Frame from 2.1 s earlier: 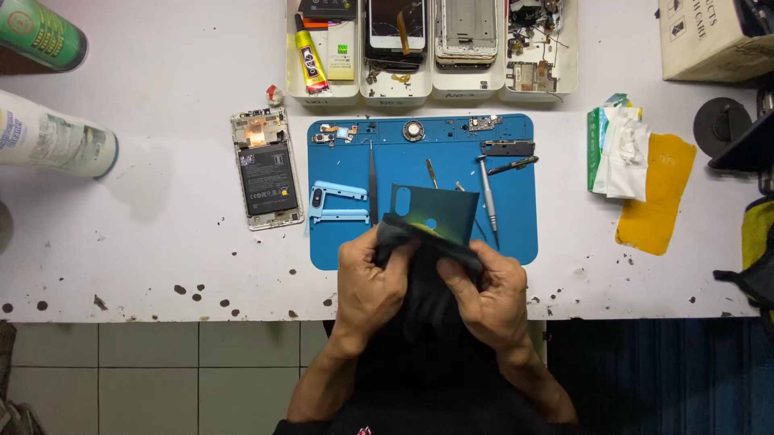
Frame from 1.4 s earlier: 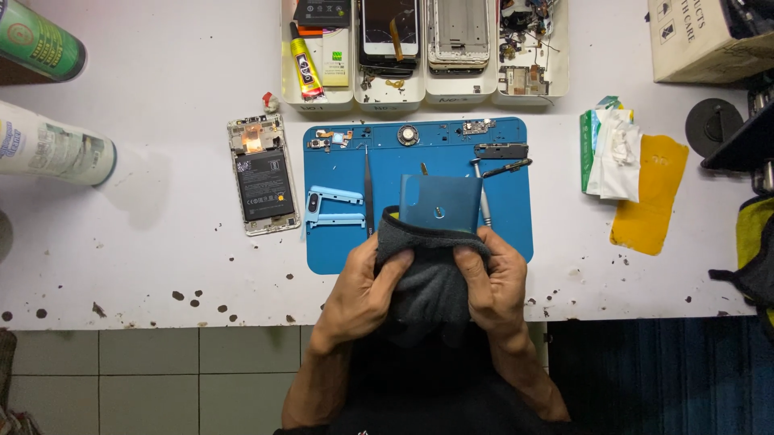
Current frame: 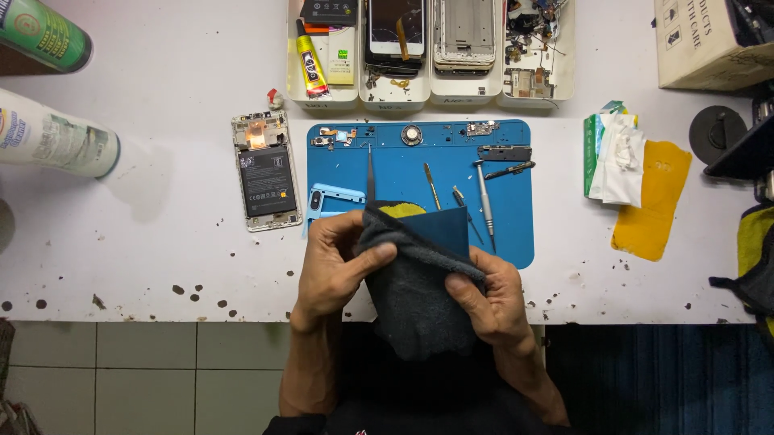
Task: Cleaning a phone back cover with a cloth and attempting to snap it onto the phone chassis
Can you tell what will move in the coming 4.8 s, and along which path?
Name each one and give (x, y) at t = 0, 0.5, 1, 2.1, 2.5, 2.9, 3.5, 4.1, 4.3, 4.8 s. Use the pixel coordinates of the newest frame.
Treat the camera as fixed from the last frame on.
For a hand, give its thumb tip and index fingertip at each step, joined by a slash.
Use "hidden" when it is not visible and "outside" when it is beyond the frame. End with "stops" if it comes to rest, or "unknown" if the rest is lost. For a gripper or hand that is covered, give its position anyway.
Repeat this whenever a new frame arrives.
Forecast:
blue phone back cover: (426, 263) (461, 243) (455, 248) (433, 259) (453, 244) (440, 252) (441, 252) (440, 250) (451, 238) (440, 246)
gray and yellow cloth: (418, 285) (442, 290) (439, 284) (423, 274) (438, 283) (429, 266) (432, 266) (431, 265) (442, 274) (430, 266)
left hand: (400, 247)/(397, 235) (430, 276)/(430, 261) (419, 253)/(417, 264) (401, 218)/(402, 236) (427, 257)/(411, 277) (408, 209)/(411, 231) (410, 210)/(417, 233) (407, 211)/(415, 230) (426, 242)/(418, 263) (420, 220)/(419, 243)
right hand: (451, 269)/(449, 281) (486, 246)/(474, 256) (478, 246)/(465, 251) (443, 258)/(441, 281) (474, 241)/(464, 250) (454, 249)/(448, 264) (460, 253)/(455, 268) (463, 255)/(457, 266) (475, 233)/(464, 247) (463, 249)/(457, 268)

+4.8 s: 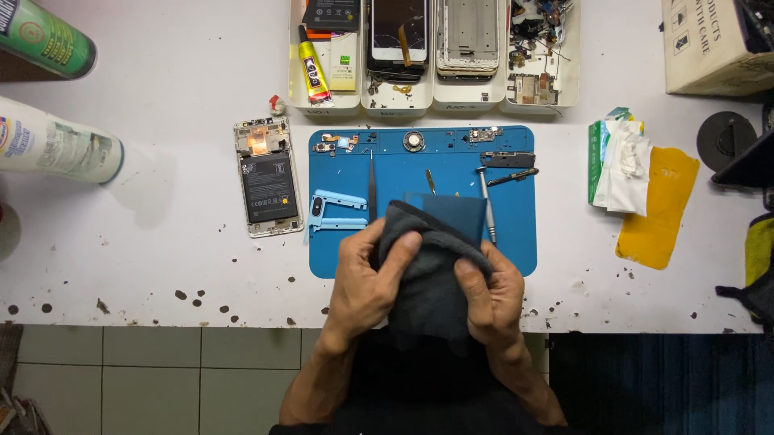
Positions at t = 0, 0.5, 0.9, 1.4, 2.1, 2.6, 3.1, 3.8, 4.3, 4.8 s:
blue phone back cover: (440, 254) (438, 255) (465, 239) (454, 243) (457, 249) (473, 235) (473, 235) (448, 233) (441, 229) (448, 243)
gray and yellow cloth: (431, 274) (430, 285) (449, 284) (439, 284) (442, 289) (451, 285) (449, 289) (444, 290) (438, 290) (440, 304)
left hand: (420, 229)/(420, 251) (413, 251)/(422, 250) (437, 273)/(434, 279) (411, 250)/(416, 283) (420, 276)/(422, 285) (441, 279)/(443, 269) (434, 288)/(418, 301) (432, 289)/(431, 270) (432, 285)/(420, 285) (395, 372)/(412, 347)
right hand: (464, 256)/(458, 276) (461, 263)/(459, 274) (488, 246)/(494, 268) (482, 246)/(467, 250) (480, 250)/(466, 261) (496, 250)/(487, 244) (497, 249)/(487, 254) (474, 253)/(486, 276) (451, 260)/(452, 241) (489, 264)/(485, 230)

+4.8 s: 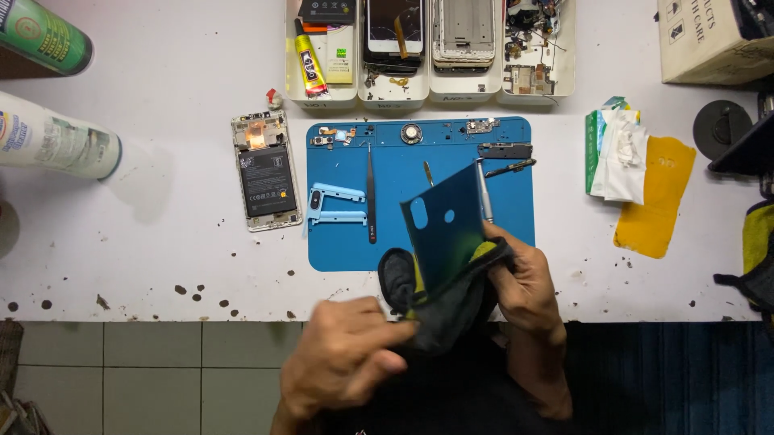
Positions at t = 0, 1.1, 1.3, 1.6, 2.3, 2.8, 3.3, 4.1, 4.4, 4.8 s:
blue phone back cover: (447, 236) (411, 227) (366, 209) (405, 233) (438, 289) (427, 288) (441, 307) (443, 308) (434, 295) (427, 288)
gray and yellow cloth: (440, 296) (430, 303) (452, 321) (481, 304) (460, 245) (450, 246) (456, 253) (461, 246) (451, 244) (444, 245)
left hand: (396, 358)/(413, 336) (378, 215)/(417, 187) (331, 201)/(370, 162) (350, 217)/(432, 192) (407, 261)/(447, 253) (397, 263)/(413, 294) (418, 282)/(441, 284) (425, 276)/(429, 299) (408, 265)/(416, 286) (399, 256)/(414, 276)
right hand: (489, 256)/(484, 223) (455, 285)/(450, 233) (492, 319)/(490, 288) (538, 347)/(520, 267) (418, 337)/(445, 243) (406, 338)/(435, 247) (417, 349)/(424, 261) (416, 337)/(435, 241) (408, 349)/(421, 252) (400, 363)/(414, 264)

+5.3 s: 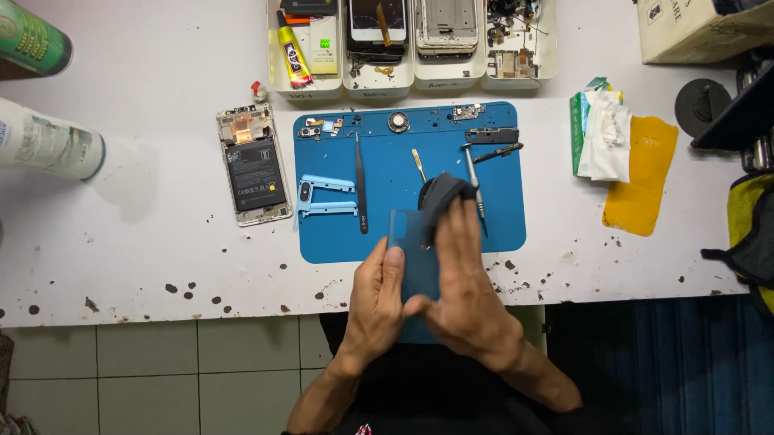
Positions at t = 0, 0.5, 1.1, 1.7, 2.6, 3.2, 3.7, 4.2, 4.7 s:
blue phone back cover: (423, 277) (434, 283) (403, 243) (390, 219) (398, 210) (390, 215) (386, 219) (403, 220) (415, 231)
gray and yellow cloth: (445, 209) (460, 216) (455, 269) (437, 309) (411, 258) (424, 269) (436, 285) (420, 299) (412, 283)
left hand: (397, 247)/(409, 273) (411, 254)/(414, 282) (368, 220)/(390, 241) (357, 191)/(384, 214) (363, 198)/(438, 177) (345, 196)/(422, 174) (319, 202)/(407, 162) (356, 203)/(432, 179) (377, 209)/(440, 188)
right hand: (416, 308)/(438, 207) (480, 244)/(476, 212) (450, 281)/(439, 264) (445, 315)/(445, 312) (387, 327)/(385, 251) (422, 301)/(410, 297) (414, 326)/(408, 286) (409, 325)/(417, 288) (408, 262)/(402, 248)

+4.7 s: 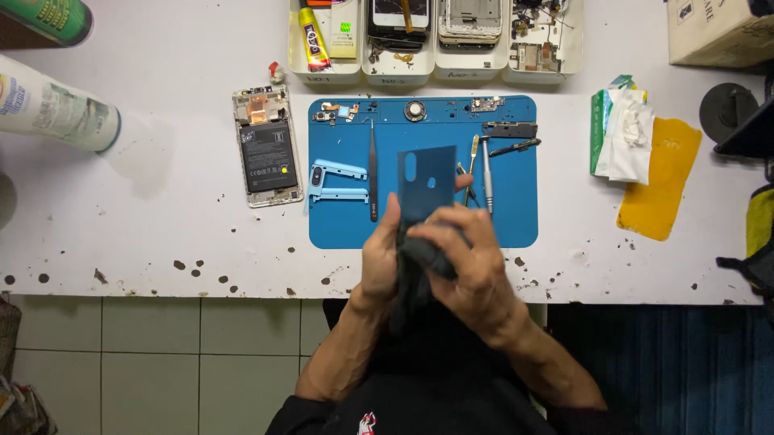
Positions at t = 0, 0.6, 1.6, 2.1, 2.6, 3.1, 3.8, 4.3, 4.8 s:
blue phone back cover: (427, 215) (425, 216) (391, 208) (389, 212) (420, 213) (419, 187) (441, 182) (443, 187) (438, 203)
gray and yellow cloth: (421, 268) (417, 260) (626, 254) (714, 251) (472, 239) (212, 226) (219, 228) stops
left hand: (389, 190)/(455, 171) (363, 199)/(423, 203) (327, 177)/(419, 152) (340, 191)/(402, 168) (384, 197)/(426, 196) (373, 159)/(424, 135) (386, 175)/(423, 140) (426, 193)/(451, 156) (439, 222)/(446, 194)

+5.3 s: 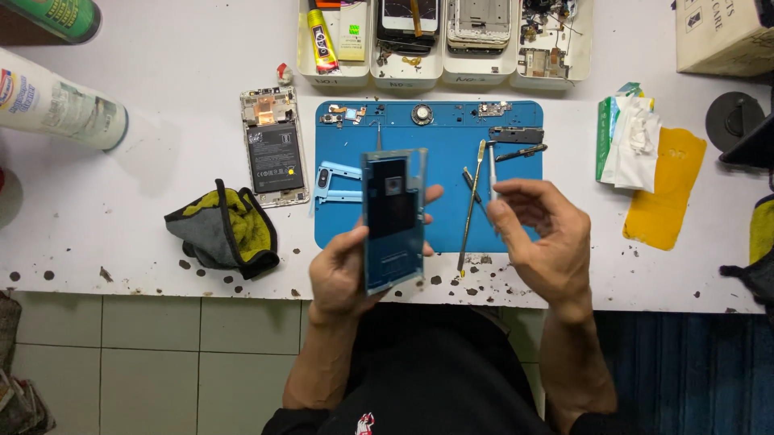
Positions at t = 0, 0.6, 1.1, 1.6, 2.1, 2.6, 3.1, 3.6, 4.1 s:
blue phone back cover: (394, 221) (371, 232) (403, 217) (407, 198) (425, 211) (425, 212) (435, 216) (435, 212) (432, 204)
light blue camera frame piece: (336, 173) (334, 171) (443, 60) (518, 64) (514, 106) (482, 129) (460, 153) (460, 152) (453, 147)
left hand: (364, 230)/(401, 178) (408, 261)/(333, 167) (425, 251)/(383, 157) (387, 191)/(436, 154) (420, 201)/(448, 168) (429, 202)/(448, 178) (436, 201)/(449, 161) (435, 201)/(448, 164) (424, 197)/(437, 167)
right hand: (485, 203)/(492, 186) (354, 177)/(351, 174) (464, 96)/(460, 58) (520, 100)/(516, 53) (506, 127)/(501, 84) (484, 126)/(470, 101) (465, 152)/(449, 137) (474, 148)/(443, 131) (475, 159)/(443, 129)

